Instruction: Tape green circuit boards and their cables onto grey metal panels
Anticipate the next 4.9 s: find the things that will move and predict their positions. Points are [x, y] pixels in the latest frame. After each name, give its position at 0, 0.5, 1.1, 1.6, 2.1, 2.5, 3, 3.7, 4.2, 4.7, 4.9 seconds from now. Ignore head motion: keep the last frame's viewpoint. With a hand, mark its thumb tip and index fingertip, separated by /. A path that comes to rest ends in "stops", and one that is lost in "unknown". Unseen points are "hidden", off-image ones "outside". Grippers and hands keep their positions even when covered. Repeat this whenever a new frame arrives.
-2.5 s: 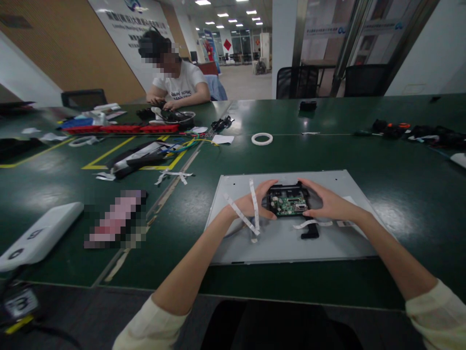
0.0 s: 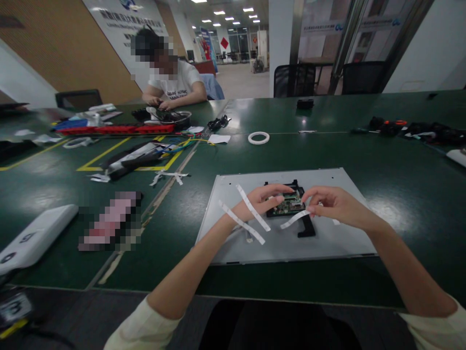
white tape strip: [295, 219] [297, 208] [295, 183] [296, 184] [297, 186] [296, 187] [296, 186] hidden hidden [294, 188] [294, 188]
white tape strip: [253, 208] [259, 209] [263, 174] [274, 175] [276, 176] [277, 176] [274, 176] [274, 176] [280, 188] [292, 196] [302, 205]
white tape strip: [241, 222] [247, 226] [258, 190] [272, 190] [275, 191] [275, 192] [272, 192] [273, 194] [276, 205] [236, 204] [250, 218]
left hand: [285, 202]/[295, 195] [293, 212]/[288, 215] [284, 175]/[282, 177] [286, 177]/[285, 179] [287, 180]/[284, 179] [287, 181]/[284, 178] [283, 180]/[282, 175] [291, 164]/[289, 164] [294, 175]/[293, 172] [281, 190]/[280, 200] [292, 209]/[288, 217]
right hand: [308, 211]/[301, 204] [303, 208]/[300, 204] [305, 190]/[302, 186] [308, 191]/[306, 188] [308, 194]/[306, 190] [309, 194]/[306, 190] [309, 197]/[309, 195] [311, 185]/[304, 186] [304, 196]/[303, 202] [309, 197]/[312, 205] [318, 201]/[321, 209]

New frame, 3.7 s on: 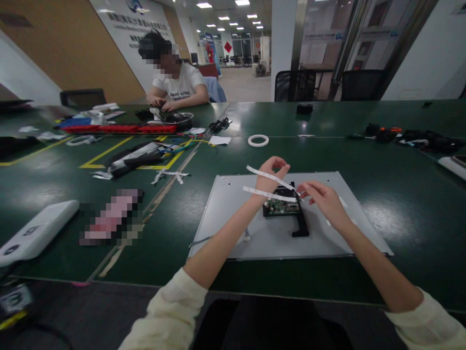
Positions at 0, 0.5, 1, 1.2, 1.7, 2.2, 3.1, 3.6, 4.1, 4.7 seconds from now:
white tape strip: [271, 177] [275, 189] [287, 196] [296, 205] [304, 219] [306, 221] stops
white tape strip: [269, 194] [272, 205] [234, 202] [246, 216] [264, 235] [267, 239] [263, 235] [265, 240] [258, 235] [263, 239]
left hand: [287, 166]/[285, 166] [289, 177]/[289, 174] [277, 191]/[275, 200] [286, 209]/[282, 216] [292, 223]/[285, 233] [295, 223]/[290, 235] [292, 223]/[281, 236] [292, 226]/[279, 232] [285, 231]/[273, 237] [291, 224]/[290, 235]
right hand: [305, 186]/[298, 187] [298, 197]/[297, 202] [302, 198]/[305, 205] [311, 202]/[314, 209] [317, 215]/[320, 222] [311, 219]/[323, 225] [310, 222]/[322, 226] [310, 222]/[326, 225] [314, 221]/[327, 226] [311, 223]/[323, 225]

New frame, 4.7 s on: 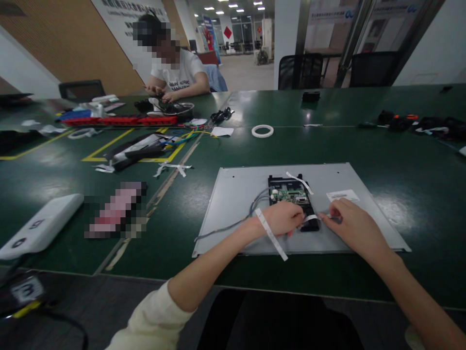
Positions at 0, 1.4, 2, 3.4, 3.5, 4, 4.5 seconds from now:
white tape strip: [271, 233] [244, 205] [278, 170] [258, 189] [258, 191] [256, 196] [255, 200]
left hand: [301, 217]/[300, 229] [279, 185]/[281, 193] [254, 218]/[259, 194] [257, 186]/[258, 175] [256, 187]/[256, 184] [253, 187]/[254, 189] [251, 188]/[246, 192]
right hand: [322, 216]/[334, 218] [279, 213]/[271, 212] [298, 186]/[293, 182] [272, 210]/[267, 208] [272, 211]/[266, 209] [269, 215]/[262, 213] [266, 222]/[260, 221]

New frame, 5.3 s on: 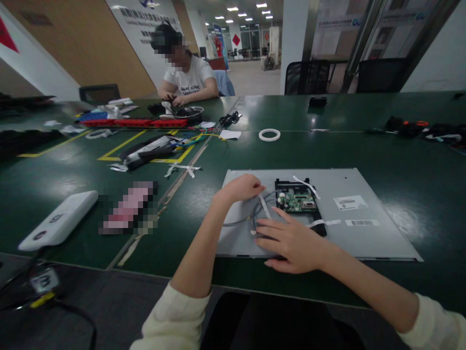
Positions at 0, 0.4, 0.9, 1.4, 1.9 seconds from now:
green circuit board in black bracket with cables: [296, 200] [296, 200] [299, 196] [361, 182] [426, 189]
grey metal panel: [304, 214] [304, 214] [312, 210] [377, 202] [429, 201]
white tape strip: [307, 185] [307, 185] [312, 182] [375, 176] hidden
white tape strip: [323, 223] [323, 223] [324, 217] [368, 204] [428, 212]
white tape strip: [264, 205] [261, 198] [268, 193] [325, 164] hidden
left hand: [265, 187]/[256, 196] [257, 172]/[252, 179] [254, 168]/[248, 176] [258, 170]/[251, 178] [259, 174]/[252, 181]
right hand: [268, 263]/[256, 245] [265, 261]/[256, 230] [267, 242]/[261, 215] [309, 186]/[314, 172] [360, 173]/[368, 164]

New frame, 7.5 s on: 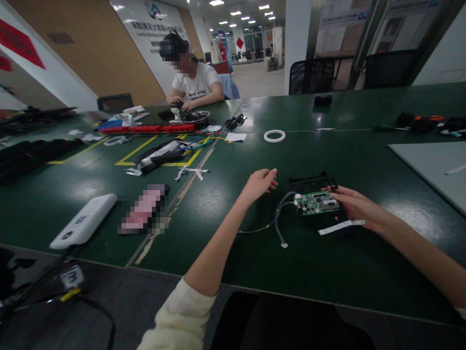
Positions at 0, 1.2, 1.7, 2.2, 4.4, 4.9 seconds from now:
green circuit board in black bracket with cables: [316, 202] [306, 210] [306, 209] [305, 209] [309, 212] [308, 213]
white tape strip: [341, 227] [329, 235] stops
white tape strip: [455, 170] [455, 170] hidden hidden [266, 197] [266, 197]
left hand: [276, 171]/[278, 179] [292, 195]/[294, 189] stops

